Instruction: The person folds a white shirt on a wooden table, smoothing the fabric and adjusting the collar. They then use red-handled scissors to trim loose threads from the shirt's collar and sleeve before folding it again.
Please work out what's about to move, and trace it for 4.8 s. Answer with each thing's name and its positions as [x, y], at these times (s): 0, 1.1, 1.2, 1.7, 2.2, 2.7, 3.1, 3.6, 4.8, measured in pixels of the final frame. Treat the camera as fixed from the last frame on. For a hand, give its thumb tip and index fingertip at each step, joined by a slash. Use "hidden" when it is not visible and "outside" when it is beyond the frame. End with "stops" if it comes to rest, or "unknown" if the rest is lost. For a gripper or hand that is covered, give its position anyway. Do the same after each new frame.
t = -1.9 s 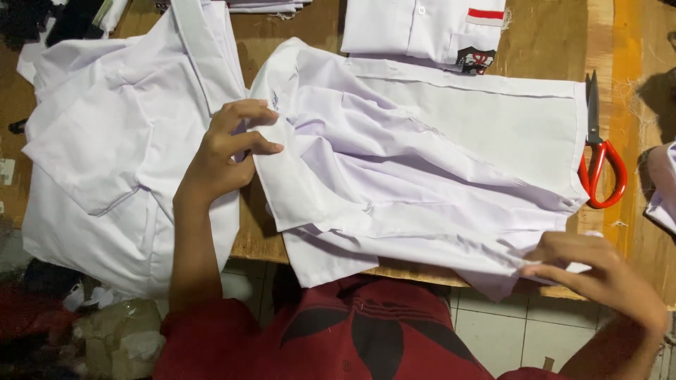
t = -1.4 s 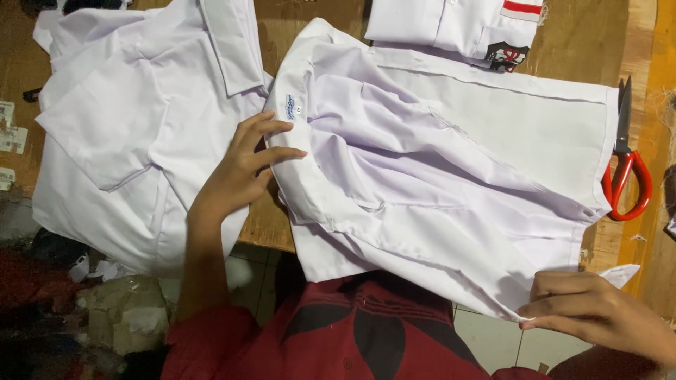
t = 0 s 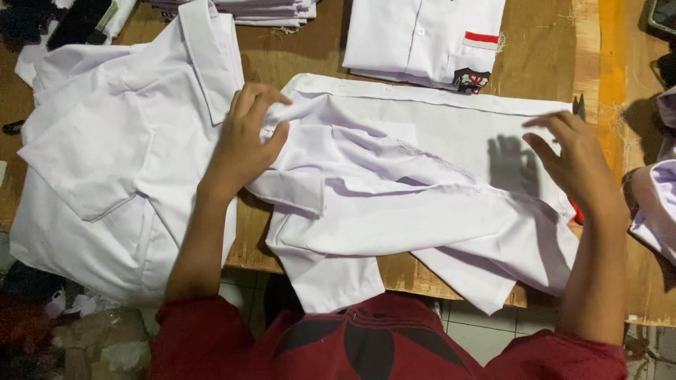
white shirt with pocket badge: [407, 190] [401, 213] [403, 213] [403, 212] [403, 211] [413, 196] [411, 172] [402, 178] [398, 184]
left hand: [280, 123]/[287, 105] [267, 192]/[291, 194] [282, 200]/[306, 194] [342, 167]/[351, 145] [341, 174]/[351, 134] [344, 96]/[346, 91] [328, 57]/[329, 43] [324, 75]/[290, 112] [360, 56]/[351, 23]
right hand: [528, 139]/[525, 127] [539, 262]/[527, 226] [522, 258]/[507, 226] [443, 264]/[444, 259] [467, 237]/[460, 226] [531, 160]/[544, 161] [566, 121]/[577, 124] [475, 124]/[467, 111] [419, 97]/[414, 91]

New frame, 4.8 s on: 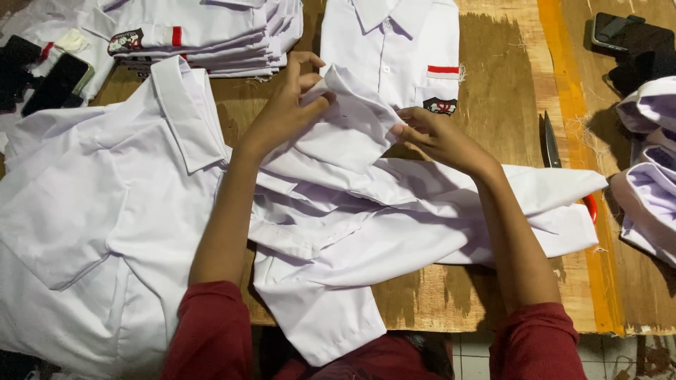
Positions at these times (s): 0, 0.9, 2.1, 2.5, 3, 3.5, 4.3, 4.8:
left hand: [333, 97]/[321, 69] [337, 74]/[323, 52] [354, 96]/[352, 70] [335, 90]/[334, 59] [326, 88]/[329, 58] [372, 149]/[379, 127] [380, 178]/[374, 176] [389, 182]/[383, 180]
right hand: [395, 130]/[390, 125] [377, 136]/[394, 106] [417, 107]/[407, 116] [413, 151]/[402, 137] [414, 148]/[405, 137] [402, 151]/[405, 146] [404, 158]/[408, 162] [403, 131]/[407, 152]

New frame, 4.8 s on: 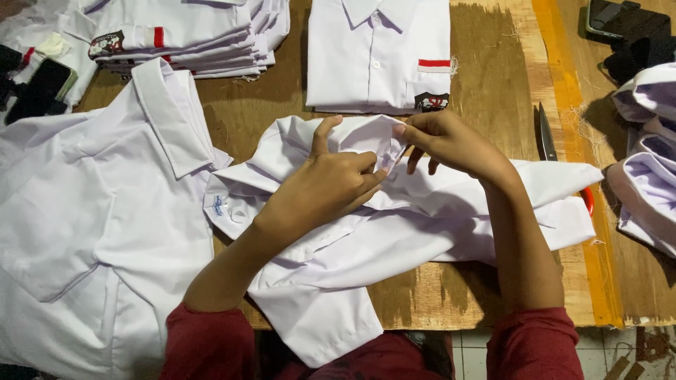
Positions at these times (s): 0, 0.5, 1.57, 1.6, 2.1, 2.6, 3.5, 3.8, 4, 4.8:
white shirt with pocket badge: [386, 216] [383, 216] [384, 220] [386, 224] [393, 228] [384, 232] [374, 236] stops
red-handled scissors: [548, 153] [548, 153] [548, 153] [548, 153] [557, 161] [583, 144] [488, 199] [486, 201] stops
left hand: [380, 183]/[373, 181] [380, 165]/[375, 149] [401, 177]/[393, 172] [399, 176]/[392, 171] [401, 168]/[397, 167] [402, 172]/[399, 171] [405, 170]/[398, 174] stops
right hand: [393, 130]/[398, 152] [395, 131]/[382, 143] [463, 186]/[480, 184] [464, 191]/[482, 192] [533, 195]/[565, 194] [564, 179]/[603, 145] [499, 233]/[509, 201] [500, 235]/[509, 202] [499, 232]/[507, 202] [504, 225]/[501, 194]

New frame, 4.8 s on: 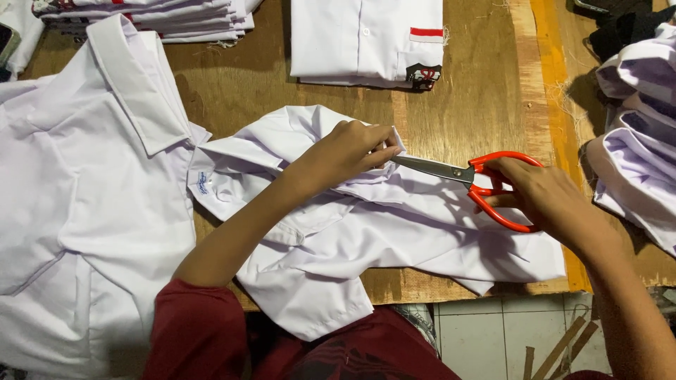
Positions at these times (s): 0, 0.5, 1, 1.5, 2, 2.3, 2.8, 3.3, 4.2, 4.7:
white shirt with pocket badge: [364, 214] [364, 212] [364, 212] [362, 205] [377, 186] [374, 178] [378, 180] [380, 178] [394, 164] [386, 163]
red-handled scissors: [469, 175] [517, 140] [527, 114] [568, 146] stops
left hand: [396, 151]/[389, 154] [385, 119]/[381, 121] [272, 73]/[263, 63] [300, 100]/[285, 97] [258, 24]/[232, 40] [252, 44]/[217, 10] [295, 219]/[304, 194] [255, 195]/[263, 199] [257, 137]/[260, 119] [334, 249]/[336, 234]
right hand: [488, 202]/[485, 171] [529, 168]/[539, 141] [529, 136]/[540, 123] [487, 200]/[486, 152] [556, 115]/[553, 110] [544, 85]/[519, 83] [553, 180]/[564, 173] [534, 192]/[555, 182] [557, 176]/[559, 176] [503, 213]/[516, 211]

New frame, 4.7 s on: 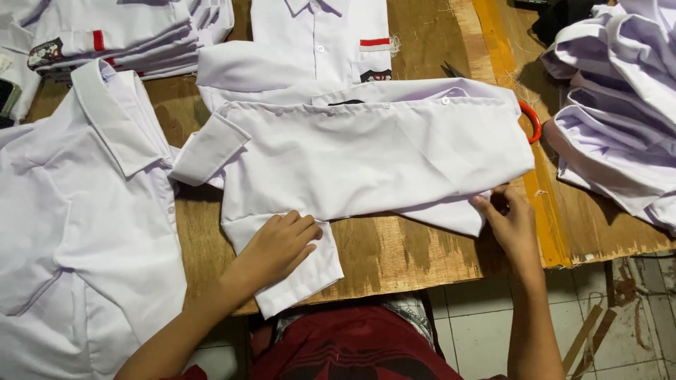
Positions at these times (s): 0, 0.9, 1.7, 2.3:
white shirt with pocket badge: [359, 164] [363, 184] [366, 190] [368, 188]
left hand: [315, 248]/[316, 234] [280, 289]/[272, 286] [291, 219]/[290, 185] [266, 167]/[261, 164]
right hand: [476, 199]/[489, 195] [539, 251]/[541, 266] [523, 302]/[515, 285] [484, 212]/[494, 212]

